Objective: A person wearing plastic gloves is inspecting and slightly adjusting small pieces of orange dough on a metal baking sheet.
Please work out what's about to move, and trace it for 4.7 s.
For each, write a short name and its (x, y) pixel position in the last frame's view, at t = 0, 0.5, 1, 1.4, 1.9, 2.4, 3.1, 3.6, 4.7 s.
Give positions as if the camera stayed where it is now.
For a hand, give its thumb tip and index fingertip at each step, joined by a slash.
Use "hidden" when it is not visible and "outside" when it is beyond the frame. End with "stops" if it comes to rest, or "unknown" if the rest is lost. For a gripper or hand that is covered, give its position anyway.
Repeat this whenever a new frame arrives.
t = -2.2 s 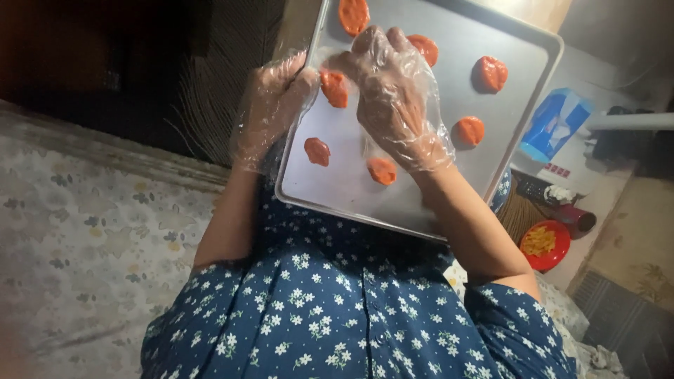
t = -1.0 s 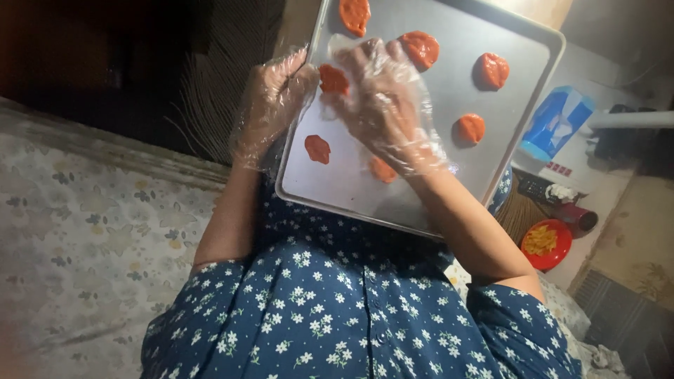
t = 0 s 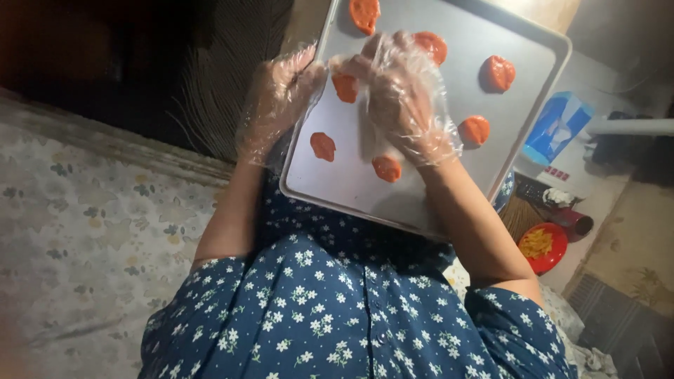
left hand: (319, 66)/(305, 76) (320, 69)/(301, 90) (317, 72)/(308, 72) (314, 69)/(295, 87) (312, 71)/(295, 89) (316, 71)/(295, 90) (324, 68)/(312, 92) (319, 73)/(302, 95) (318, 66)/(302, 89)
right hand: (392, 67)/(347, 62) (381, 71)/(331, 71) (400, 79)/(350, 81) (387, 74)/(355, 91) (393, 76)/(361, 101) (403, 73)/(361, 77) (380, 70)/(341, 68) (572, 50)/(587, 26) (402, 87)/(376, 85)

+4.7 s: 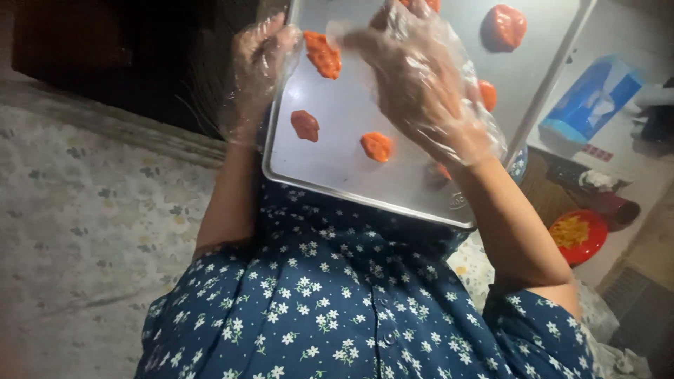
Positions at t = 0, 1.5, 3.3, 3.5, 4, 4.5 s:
right hand: (381, 45)/(352, 45) (369, 37)/(333, 56) (365, 38)/(309, 35) (361, 39)/(301, 40) (382, 44)/(327, 50) (366, 35)/(316, 30)

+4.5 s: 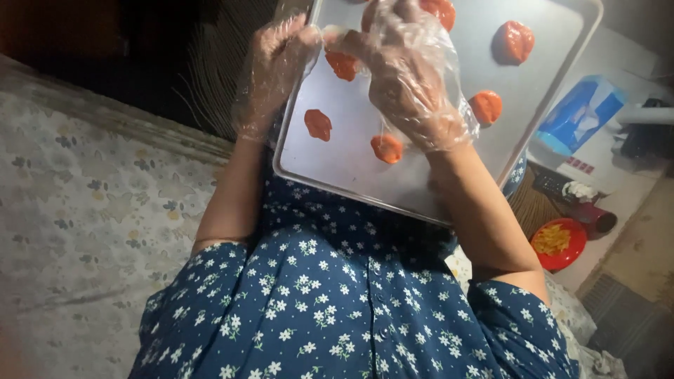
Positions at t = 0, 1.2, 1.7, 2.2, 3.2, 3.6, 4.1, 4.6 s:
right hand: (387, 41)/(339, 34) (353, 26)/(353, 43) (393, 54)/(350, 68) (352, 76)/(363, 52) (393, 64)/(342, 43) (382, 71)/(334, 46) (386, 53)/(347, 31) (317, 140)/(308, 98)

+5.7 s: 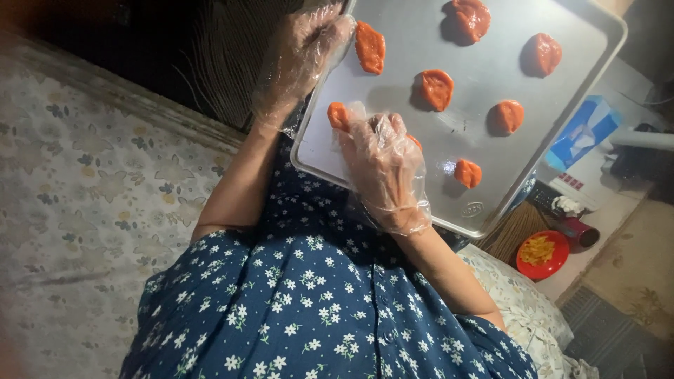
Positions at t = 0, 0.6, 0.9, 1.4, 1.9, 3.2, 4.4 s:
left hand: (343, 21)/(315, 42) (344, 23)/(317, 42) (346, 19)/(319, 42) (346, 22)/(319, 41) (347, 22)/(322, 43) (349, 24)/(338, 51) (351, 19)/(334, 50)
right hand: (350, 116)/(349, 113) (376, 127)/(342, 113) (383, 116)/(335, 110) (369, 108)/(333, 113) (390, 120)/(336, 118) (377, 115)/(340, 109) (380, 118)/(333, 102)

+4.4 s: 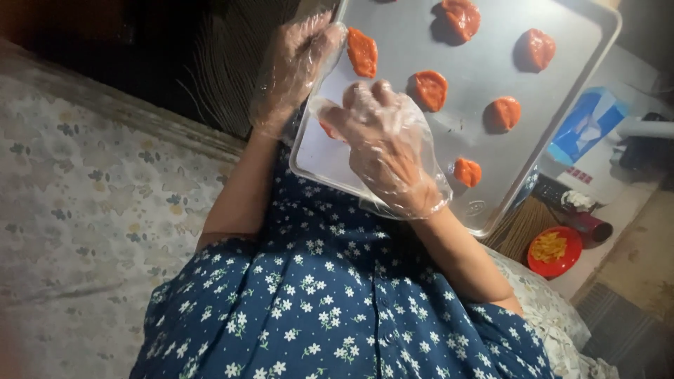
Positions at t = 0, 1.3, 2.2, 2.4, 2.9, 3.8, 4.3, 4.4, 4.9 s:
left hand: (340, 26)/(326, 57) (340, 27)/(329, 60) (337, 28)/(311, 47) (337, 27)/(319, 52) (338, 26)/(316, 47) (339, 29)/(315, 49) (336, 28)/(321, 56) (337, 28)/(330, 59) (337, 30)/(312, 51)
right hand: (375, 121)/(327, 108) (386, 115)/(355, 115) (383, 132)/(340, 130) (399, 118)/(364, 111) (404, 125)/(374, 106) (391, 131)/(341, 130) (365, 125)/(331, 128) (340, 124)/(329, 127) (368, 122)/(325, 126)

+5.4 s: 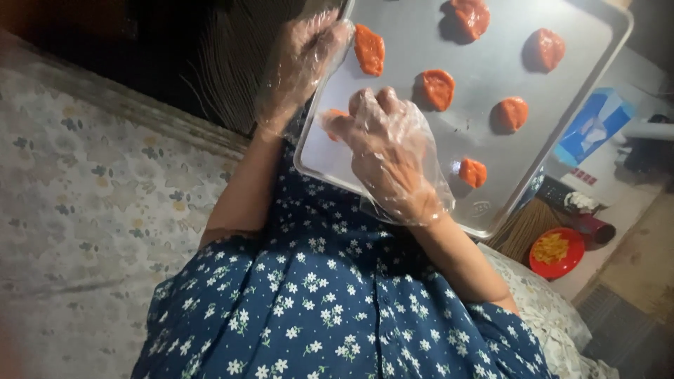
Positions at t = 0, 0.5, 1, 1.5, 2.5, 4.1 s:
right hand: (369, 116)/(334, 118) (389, 105)/(343, 113) (399, 103)/(353, 114) (368, 123)/(366, 112) (364, 121)/(340, 122) (405, 137)/(347, 118)

